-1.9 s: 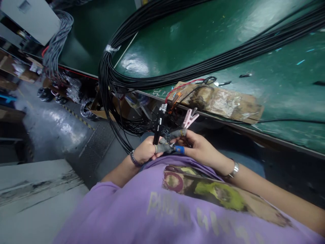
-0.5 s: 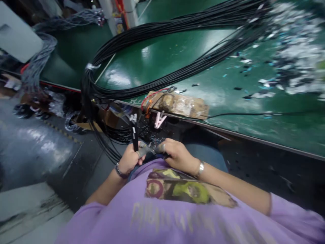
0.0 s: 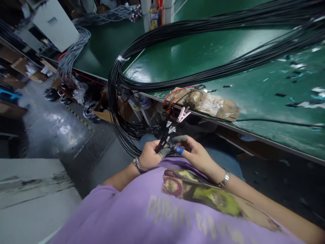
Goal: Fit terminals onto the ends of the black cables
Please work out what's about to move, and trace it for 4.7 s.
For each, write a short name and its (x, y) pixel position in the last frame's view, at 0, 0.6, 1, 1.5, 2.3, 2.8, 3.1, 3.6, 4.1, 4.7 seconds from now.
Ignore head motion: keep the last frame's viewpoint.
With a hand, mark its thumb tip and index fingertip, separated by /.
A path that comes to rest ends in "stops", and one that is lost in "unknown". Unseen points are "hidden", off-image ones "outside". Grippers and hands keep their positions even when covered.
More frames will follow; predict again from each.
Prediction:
bunch of black cables: (162, 141) (160, 142) (170, 142) (172, 144) (164, 132) (166, 133) (163, 136) (168, 141) (170, 143) (166, 136)
left hand: (174, 153)/(167, 152) (172, 156)/(162, 161) (167, 148)/(165, 152) (170, 150)/(166, 153) (177, 145)/(166, 149) (180, 144)/(170, 153) (179, 145)/(169, 150) (173, 146)/(165, 150) (172, 146)/(166, 151) (174, 143)/(166, 147)
right hand: (173, 147)/(175, 143) (170, 150)/(172, 147) (176, 140)/(180, 139) (178, 146)/(178, 140) (183, 138)/(183, 141) (180, 142)/(180, 145) (179, 143)/(181, 149) (186, 144)/(185, 147) (183, 143)/(184, 146) (182, 135)/(185, 141)

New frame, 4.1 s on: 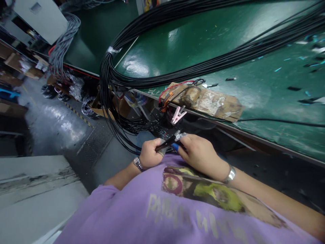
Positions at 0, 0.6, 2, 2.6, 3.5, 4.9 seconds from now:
bunch of black cables: (166, 144) (161, 138) (165, 143) (164, 139) (160, 133) (163, 135)
left hand: (168, 147)/(161, 152) (169, 144)/(162, 148) (169, 149)/(167, 150) (171, 147)/(168, 150) (176, 141)/(163, 149) (172, 142)/(165, 146)
right hand: (179, 144)/(180, 147) (176, 138)/(180, 143) (172, 145)/(174, 145) (171, 143)/(175, 145) (182, 145)/(178, 144) (172, 144)/(177, 151)

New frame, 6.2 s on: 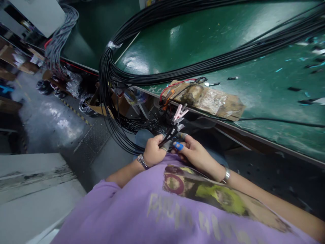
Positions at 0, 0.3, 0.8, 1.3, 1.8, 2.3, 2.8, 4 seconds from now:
bunch of black cables: (167, 138) (169, 138) (160, 134) (163, 133) (165, 136) (166, 136) (166, 137) (165, 144)
left hand: (168, 145)/(166, 147) (165, 148)/(164, 149) (175, 141)/(165, 146) (176, 141)/(165, 147) (173, 142)/(168, 146) (171, 143)/(167, 146) (176, 147)/(167, 148) (178, 160)/(169, 156)
right hand: (170, 144)/(175, 141) (169, 143)/(176, 141) (172, 143)/(173, 138) (178, 146)/(176, 127) (177, 146)/(174, 130) (176, 148)/(173, 133) (178, 136)/(179, 143) (176, 147)/(177, 145)

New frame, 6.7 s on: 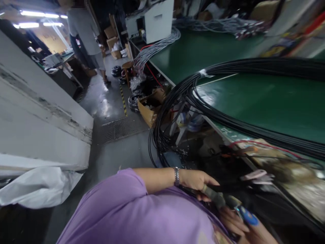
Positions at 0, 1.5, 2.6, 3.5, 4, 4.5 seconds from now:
bunch of black cables: (226, 189) (219, 188) (223, 187) (218, 180) (216, 186) (208, 191)
left hand: (222, 206)/(212, 196) (204, 198)/(212, 197) (204, 197)/(211, 197) (224, 205)/(210, 196) (201, 190)/(204, 193) (206, 209)/(200, 204)
right hand: (237, 203)/(236, 216) (225, 201)/(233, 215) unknown

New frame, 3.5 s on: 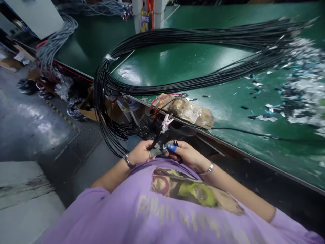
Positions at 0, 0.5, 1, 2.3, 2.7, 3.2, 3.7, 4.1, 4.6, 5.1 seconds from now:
bunch of black cables: (156, 140) (160, 143) (158, 150) (143, 140) (154, 147) (156, 147) stops
left hand: (165, 153)/(159, 153) (155, 154)/(158, 153) (161, 164)/(159, 163) (153, 153)/(143, 157) (163, 162)/(156, 162) (157, 159)/(156, 158) (159, 158)/(157, 158) (158, 159)/(160, 158) (159, 157)/(158, 157) (160, 158)/(157, 158)
right hand: (167, 146)/(167, 151) (167, 154)/(165, 154) unknown

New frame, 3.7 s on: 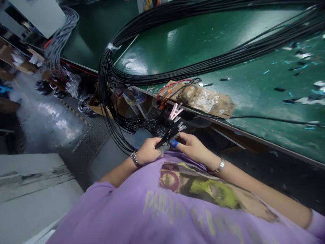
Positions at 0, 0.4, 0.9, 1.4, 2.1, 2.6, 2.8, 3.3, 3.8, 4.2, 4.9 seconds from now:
bunch of black cables: (166, 138) (166, 140) (164, 139) (166, 139) (162, 138) (165, 140) (164, 140) (162, 140) (166, 140) (159, 138) (163, 139)

